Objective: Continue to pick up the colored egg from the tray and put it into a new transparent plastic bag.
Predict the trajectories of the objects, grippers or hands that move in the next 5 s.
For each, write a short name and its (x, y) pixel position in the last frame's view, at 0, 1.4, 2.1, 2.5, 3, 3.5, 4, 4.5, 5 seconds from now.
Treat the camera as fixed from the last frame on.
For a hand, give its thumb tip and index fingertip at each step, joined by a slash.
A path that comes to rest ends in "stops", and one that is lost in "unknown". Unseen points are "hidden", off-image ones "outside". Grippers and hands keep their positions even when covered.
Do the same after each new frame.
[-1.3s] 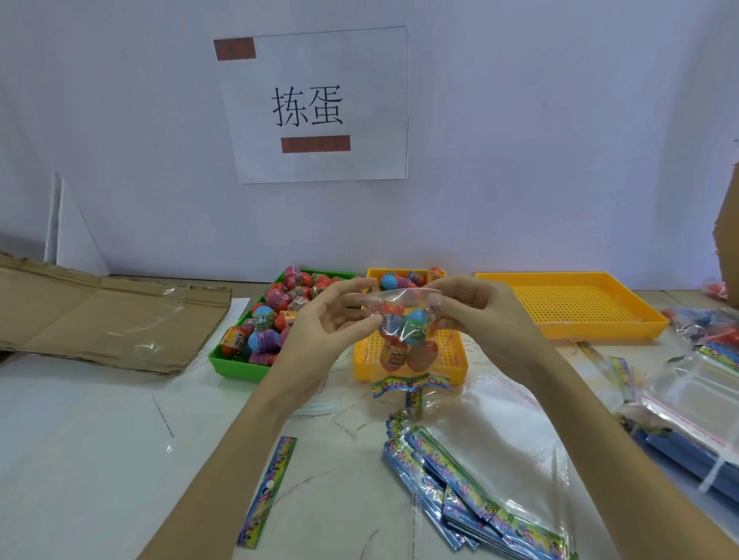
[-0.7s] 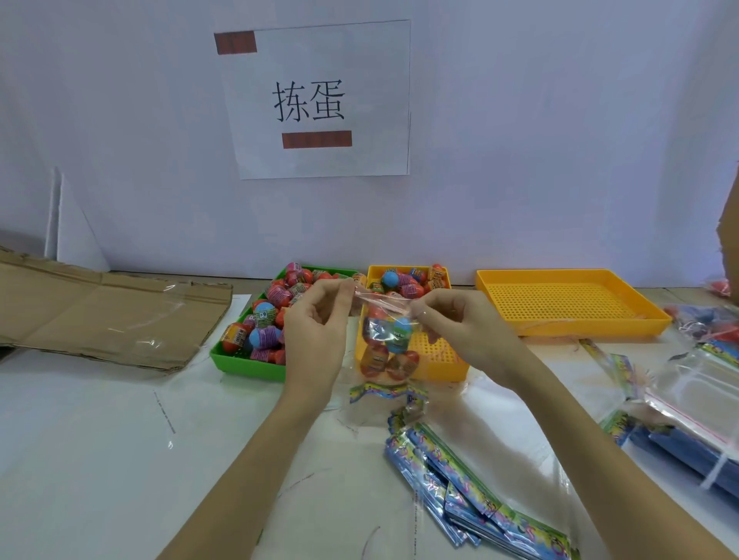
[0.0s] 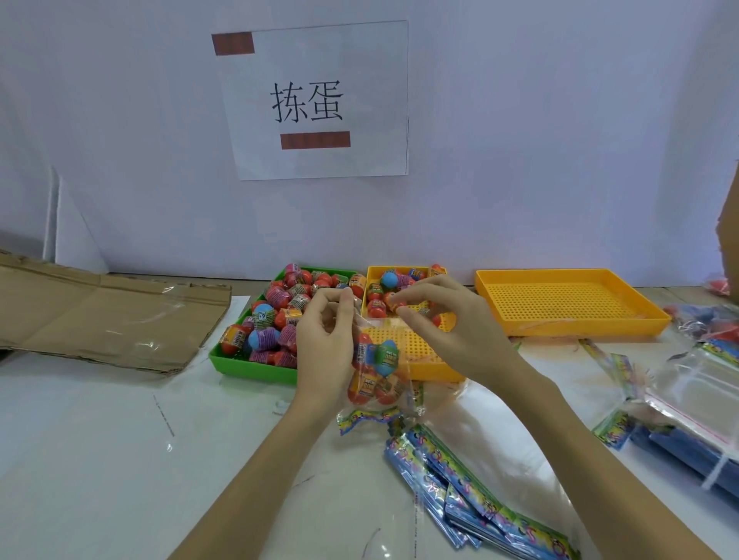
clear plastic bag of several colored eggs: (379, 369) (394, 348) (413, 357) (411, 348) (411, 348) (407, 342) (404, 337) (403, 358) (392, 345)
left hand: (346, 291)/(358, 304) (381, 297)/(382, 299) (378, 317)/(382, 313) (368, 310)/(370, 295) (368, 317)/(378, 309) (374, 315)/(373, 304) (373, 315)/(368, 304) (395, 317)/(395, 315) (373, 298)/(379, 300)
right hand: (399, 311)/(394, 302) (407, 304)/(407, 310) (433, 312)/(426, 315) (438, 308)/(428, 302) (440, 307)/(436, 309) (430, 304)/(423, 301) (431, 289)/(424, 284) (408, 299)/(396, 289) (397, 310)/(389, 311)

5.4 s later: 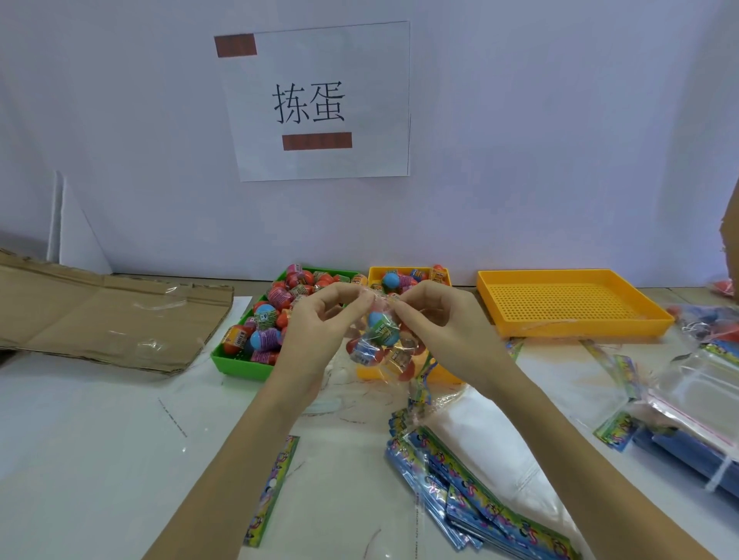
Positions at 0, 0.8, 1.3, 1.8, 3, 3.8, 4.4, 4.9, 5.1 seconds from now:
clear plastic bag of several colored eggs: (388, 346) (380, 336) (409, 340) (407, 339) (396, 325) (380, 319) (374, 318) (390, 334) (397, 338)
left hand: (371, 295)/(375, 299) (354, 290)/(356, 292) (386, 304)/(390, 303) (376, 305)/(373, 306) (366, 290)/(375, 304) (340, 277)/(355, 297) (333, 278)/(345, 284) (370, 285)/(383, 304) (377, 296)/(379, 295)
right hand: (397, 304)/(393, 310) (414, 300)/(399, 302) (422, 290)/(417, 294) (432, 283)/(421, 292) (413, 282)/(395, 298) (416, 282)/(391, 289) (389, 315)/(386, 308) (423, 315)/(401, 306) (417, 294)/(404, 297)

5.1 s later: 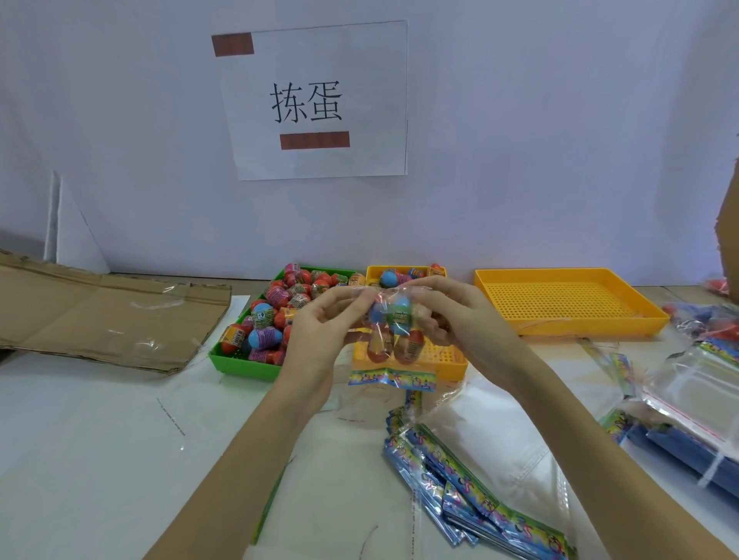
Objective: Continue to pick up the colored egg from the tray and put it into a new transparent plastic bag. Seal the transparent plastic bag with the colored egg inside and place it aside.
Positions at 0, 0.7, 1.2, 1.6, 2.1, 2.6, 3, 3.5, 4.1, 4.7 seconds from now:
clear plastic bag of several colored eggs: (394, 336) (383, 342) (680, 288) stops
clear plastic bag with colorful header: hidden (482, 442) (484, 440) (452, 398) (404, 311) (394, 319) (391, 315) (394, 314) (409, 314) (392, 327)
left hand: (374, 295)/(376, 294) (375, 293)/(377, 288) (486, 434)/(497, 392) (449, 377)/(448, 395) (372, 295)/(402, 309) (376, 279)/(393, 300) (375, 295)/(361, 331) (378, 300)/(369, 316) (425, 352)/(406, 284) (396, 309)/(387, 300)
right hand: (414, 293)/(401, 295) (388, 327)/(382, 316) (483, 251)/(462, 253) (464, 267)/(451, 270) (434, 280)/(415, 289) (436, 289)/(437, 290) (430, 288)/(425, 296) (442, 267)/(412, 300) (434, 292)/(420, 297) (451, 255)/(422, 281)

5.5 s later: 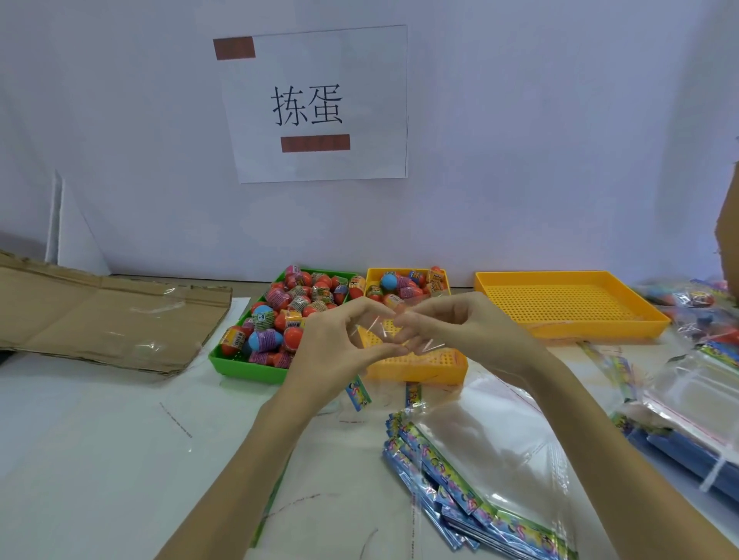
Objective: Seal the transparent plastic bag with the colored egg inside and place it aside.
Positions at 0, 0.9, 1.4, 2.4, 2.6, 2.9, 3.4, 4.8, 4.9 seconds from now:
clear plastic bag with colorful header: (390, 344) (395, 321) (399, 321) (400, 315) (379, 313) (365, 315) (371, 333) (375, 357) (374, 357)
red toy egg with printed wrapper: (428, 321) (428, 321) (428, 321) (428, 321) (428, 321) (428, 321) (431, 305) (394, 285) (397, 284)
left hand: (408, 350)/(395, 316) (402, 344)/(386, 288) (383, 323)/(372, 296) (401, 362)/(402, 297) (379, 335)/(372, 307) (380, 324)/(365, 306) (390, 346)/(377, 318) (400, 330)/(389, 311) (399, 330)/(389, 311)
right hand: (405, 316)/(396, 321) (408, 308)/(397, 298) (436, 290)/(406, 299) (390, 314)/(368, 328) (437, 265)/(405, 289) (435, 314)/(418, 301) (419, 307)/(428, 267) (389, 301)/(392, 273) (393, 299)/(394, 270)

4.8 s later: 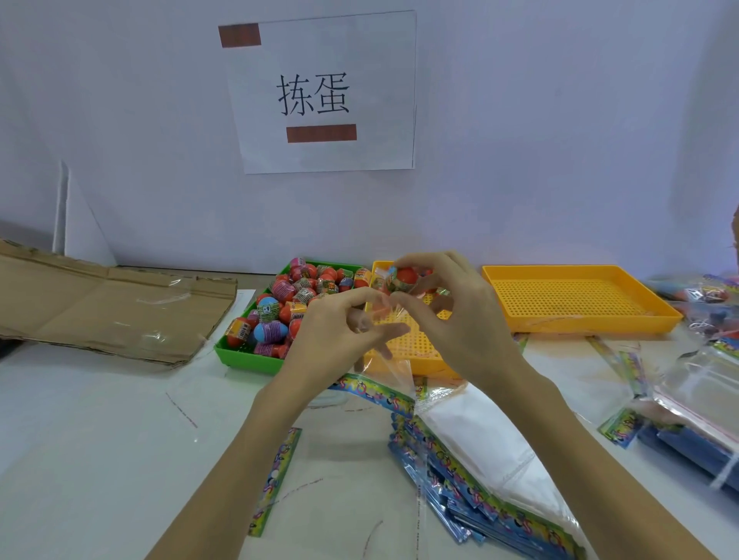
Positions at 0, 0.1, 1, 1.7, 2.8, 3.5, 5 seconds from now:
clear plastic bag with colorful header: (381, 350) (380, 350) (381, 356) (382, 348) (352, 313) (364, 317) (381, 333)
red toy egg with printed wrapper: (401, 277) (404, 276) (374, 320) (367, 315) (340, 307) (349, 310) (359, 319)
red toy egg with green wrapper: hidden hidden hidden hidden (444, 298) (422, 326) (396, 293)
left hand: (406, 322)/(395, 304) (406, 323)/(395, 303) (396, 328)/(406, 301) (403, 326)/(407, 286) (376, 310)/(358, 287) (383, 311)/(367, 284) (401, 317)/(399, 297)
right hand: (395, 294)/(399, 265) (399, 291)/(400, 262) (386, 312)/(382, 307) (389, 308)/(382, 309) (442, 291)/(429, 286) (431, 313)/(422, 301) (409, 291)/(407, 278)

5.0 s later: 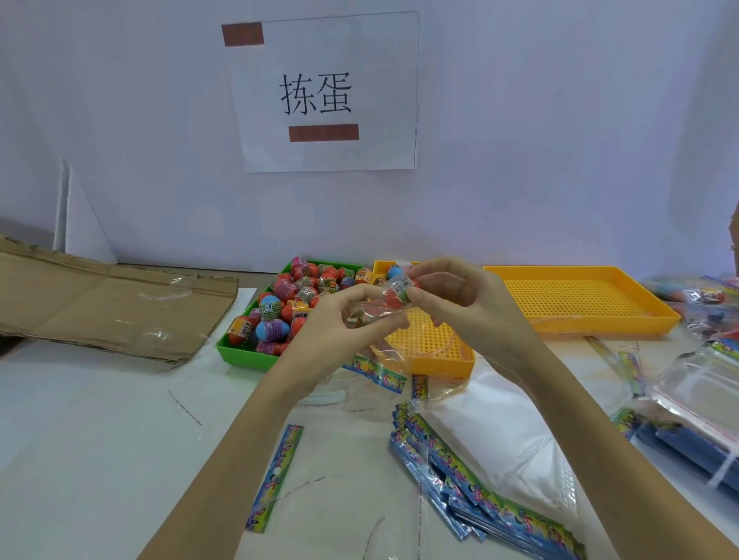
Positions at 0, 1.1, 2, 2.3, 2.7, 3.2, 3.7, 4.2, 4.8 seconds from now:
clear plastic bag with colorful header: (383, 331) (377, 350) (378, 340) (380, 342) (381, 347) (389, 328) (395, 295) (385, 329) (353, 305)
red toy egg with printed wrapper: (361, 318) (365, 351) (368, 349) (369, 348) (369, 347) (381, 322) (390, 290) (367, 297) (340, 305)
red toy egg with green wrapper: (398, 292) (391, 311) (386, 342) (393, 350) (394, 350) (404, 331) (405, 309) (389, 340) (356, 322)
left hand: (403, 316)/(401, 296) (384, 286)/(404, 314) (385, 295)/(402, 283) (385, 294)/(403, 285) (373, 284)/(388, 289) (410, 333)/(405, 297) (392, 320)/(381, 284) (391, 306)/(372, 265) (386, 314)/(363, 283)
right hand: (412, 290)/(409, 277) (395, 311)/(390, 298) (386, 333)/(381, 322) (391, 328)/(385, 333) (394, 322)/(390, 324) (415, 294)/(411, 294) (419, 306)/(424, 306) (409, 318)/(411, 310) (442, 268)/(423, 268)

